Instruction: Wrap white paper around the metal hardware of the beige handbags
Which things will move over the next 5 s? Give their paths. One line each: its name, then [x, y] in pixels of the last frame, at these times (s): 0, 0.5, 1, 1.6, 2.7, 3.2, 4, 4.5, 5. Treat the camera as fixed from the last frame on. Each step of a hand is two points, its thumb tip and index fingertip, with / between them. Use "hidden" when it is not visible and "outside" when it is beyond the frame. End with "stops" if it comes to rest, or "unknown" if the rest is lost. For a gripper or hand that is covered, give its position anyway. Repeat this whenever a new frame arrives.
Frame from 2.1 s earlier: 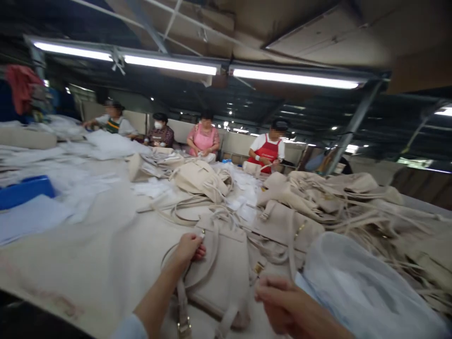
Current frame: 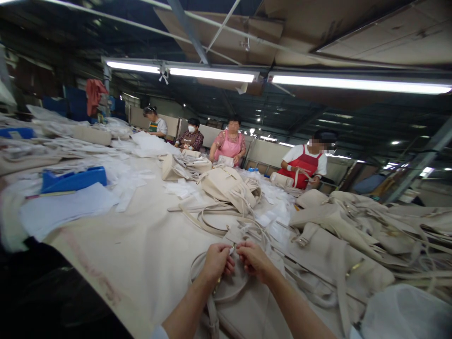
beige handbag: [244, 287] [243, 288] [242, 290] [243, 294] [242, 288] [243, 290] [242, 286] [242, 284] [238, 280]
left hand: [232, 249]/[237, 251] [233, 249]/[237, 251] [233, 247]/[236, 251] [234, 249]/[236, 251] [235, 251]/[229, 243] [235, 253]/[232, 244] unknown
right hand: [237, 253]/[237, 251] [235, 255]/[236, 253] [235, 255]/[235, 252] [234, 257]/[239, 260] [233, 250]/[233, 252] [231, 246]/[227, 253] unknown

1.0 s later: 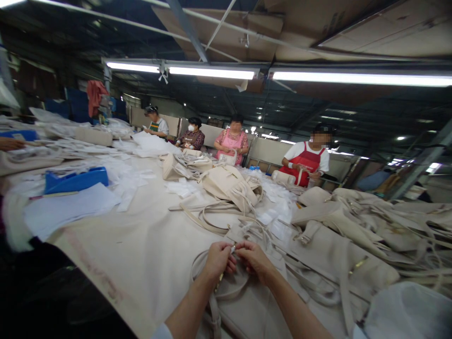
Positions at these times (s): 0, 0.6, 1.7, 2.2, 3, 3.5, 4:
beige handbag: [244, 288] [245, 292] [244, 285] [245, 288] [244, 284] [244, 282] [240, 278]
left hand: [234, 245]/[237, 249] [234, 247]/[237, 249] [236, 249]/[230, 241] [236, 251]/[233, 242] unknown
right hand: [236, 253]/[235, 250] [235, 255]/[240, 258] [234, 248]/[234, 250] [232, 244]/[229, 251] unknown

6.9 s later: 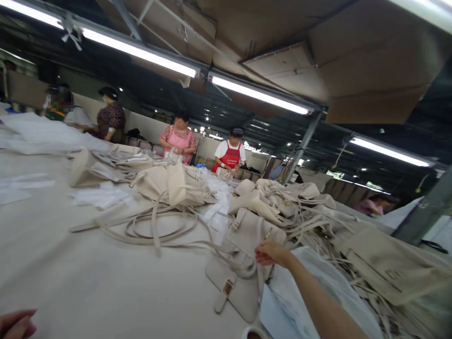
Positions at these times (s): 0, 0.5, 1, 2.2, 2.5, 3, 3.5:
beige handbag: [250, 248] [246, 246] [195, 259] outside outside outside outside
right hand: [251, 246]/[253, 251] [233, 266]/[231, 257] [209, 215]/[208, 210] unknown

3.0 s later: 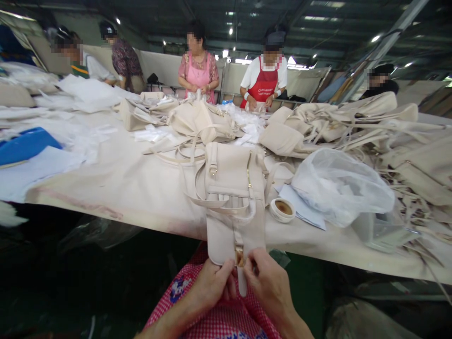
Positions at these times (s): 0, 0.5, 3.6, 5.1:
beige handbag: [236, 186] [236, 186] [252, 154] hidden
left hand: [237, 255]/[235, 292] [235, 256]/[238, 292] [239, 171]/[237, 172] unknown

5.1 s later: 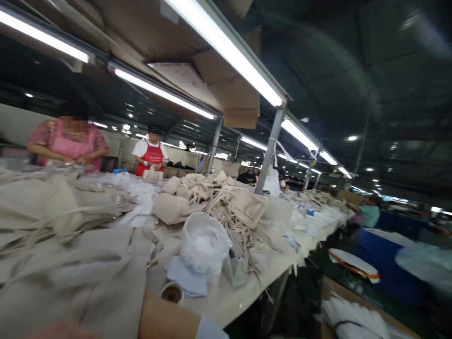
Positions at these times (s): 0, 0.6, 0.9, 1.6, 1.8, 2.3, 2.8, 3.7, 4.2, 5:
beige handbag: hidden hidden [82, 293] [56, 316] [56, 320] [60, 324] stops

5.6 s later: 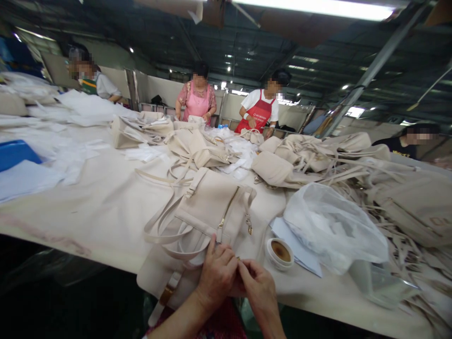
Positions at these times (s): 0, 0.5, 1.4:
left hand: [239, 263]/[238, 268] [231, 259]/[238, 264] [227, 263]/[228, 272]

